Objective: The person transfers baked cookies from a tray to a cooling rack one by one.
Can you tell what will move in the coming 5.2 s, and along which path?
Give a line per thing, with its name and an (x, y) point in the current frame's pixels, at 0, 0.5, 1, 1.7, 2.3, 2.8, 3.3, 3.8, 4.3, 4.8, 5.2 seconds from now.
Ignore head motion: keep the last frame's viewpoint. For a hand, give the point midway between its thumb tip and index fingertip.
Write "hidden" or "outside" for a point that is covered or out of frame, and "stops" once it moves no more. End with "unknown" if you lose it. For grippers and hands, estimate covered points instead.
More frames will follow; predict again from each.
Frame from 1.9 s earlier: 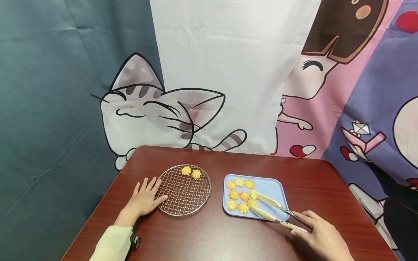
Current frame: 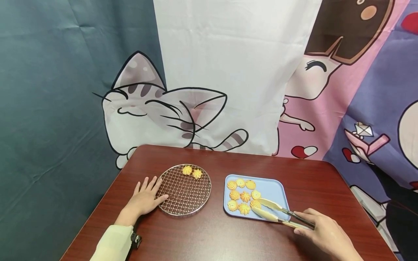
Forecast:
metal tongs with cream tips: (281, 215) (281, 215) (278, 208) (266, 201) (252, 195) (243, 191) (234, 188) (229, 187) (227, 187) stops
golden swirl cookie: (255, 204) (256, 203) (253, 198) (241, 190) (226, 187) (216, 184) (209, 183) (205, 183) stops
right hand: (294, 226) (295, 226) (292, 219) (279, 210) (263, 202) (251, 197) (242, 194) (236, 192) (232, 190) stops

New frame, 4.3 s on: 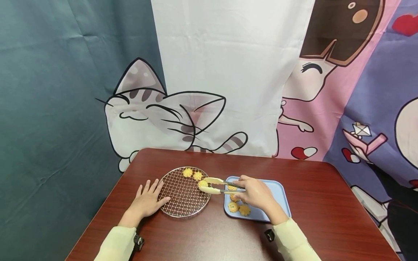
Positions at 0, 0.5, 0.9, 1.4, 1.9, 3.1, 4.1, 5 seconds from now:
metal tongs with cream tips: (227, 188) (225, 187) (225, 187) (227, 185) (235, 184) (268, 196) (276, 206) (279, 209)
right hand: (232, 191) (230, 191) (230, 191) (233, 190) (244, 190) (279, 203) (289, 215) (290, 218)

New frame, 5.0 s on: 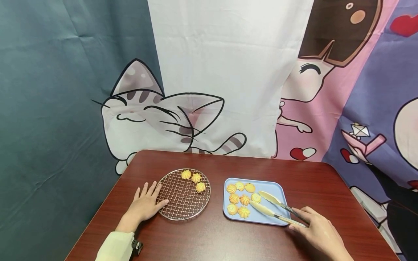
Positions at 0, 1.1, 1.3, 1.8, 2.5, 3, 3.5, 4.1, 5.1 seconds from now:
metal tongs with cream tips: (278, 210) (279, 209) (280, 208) (277, 207) (268, 203) (259, 201) (250, 199) (238, 195) (221, 192)
pale yellow swirl cookie: (256, 198) (256, 197) (256, 196) (253, 195) (242, 191) (233, 190) (223, 188) (212, 187) (195, 187)
right hand: (290, 220) (292, 219) (292, 219) (290, 218) (280, 213) (269, 210) (259, 206) (247, 202) (229, 196)

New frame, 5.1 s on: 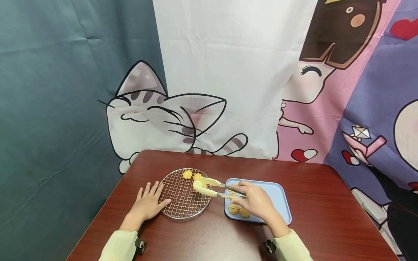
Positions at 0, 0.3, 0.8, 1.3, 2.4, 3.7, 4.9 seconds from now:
metal tongs with cream tips: (222, 191) (215, 189) (207, 186) (200, 183) (195, 182) (210, 186) (245, 199)
pale yellow swirl cookie: (197, 186) (191, 184) (183, 182) (177, 178) stops
right hand: (230, 195) (222, 193) (213, 190) (204, 186) (197, 185) (216, 189) (253, 207)

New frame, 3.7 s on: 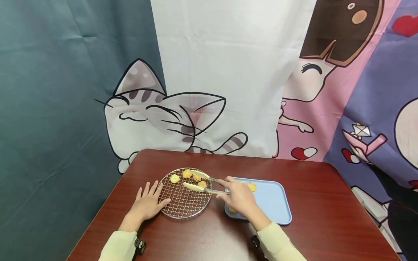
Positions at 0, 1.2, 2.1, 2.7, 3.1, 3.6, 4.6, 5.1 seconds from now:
metal tongs with cream tips: (210, 186) (245, 199) (262, 205) (267, 208) (271, 204) (273, 200) stops
right hand: (216, 189) (253, 206) (274, 215) (279, 218) (284, 214) (285, 210) stops

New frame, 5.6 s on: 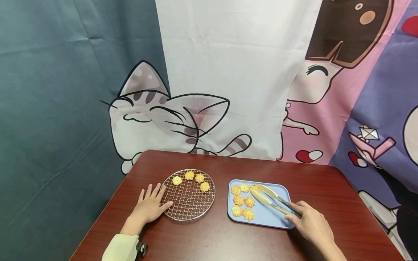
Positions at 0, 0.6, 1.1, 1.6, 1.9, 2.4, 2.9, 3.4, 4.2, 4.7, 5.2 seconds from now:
metal tongs with cream tips: (276, 202) (276, 200) (272, 199) (266, 199) (262, 199) (255, 200) (246, 199) (236, 198) (221, 194) (214, 193) (210, 193)
golden swirl cookie: (255, 189) (255, 186) (249, 186) (243, 186) (238, 187) (230, 187) (220, 187) (211, 188) (197, 187) (191, 187) (187, 187)
right hand: (287, 212) (287, 211) (283, 210) (277, 209) (272, 208) (265, 208) (254, 207) (243, 205) (228, 201) (221, 198) (216, 197)

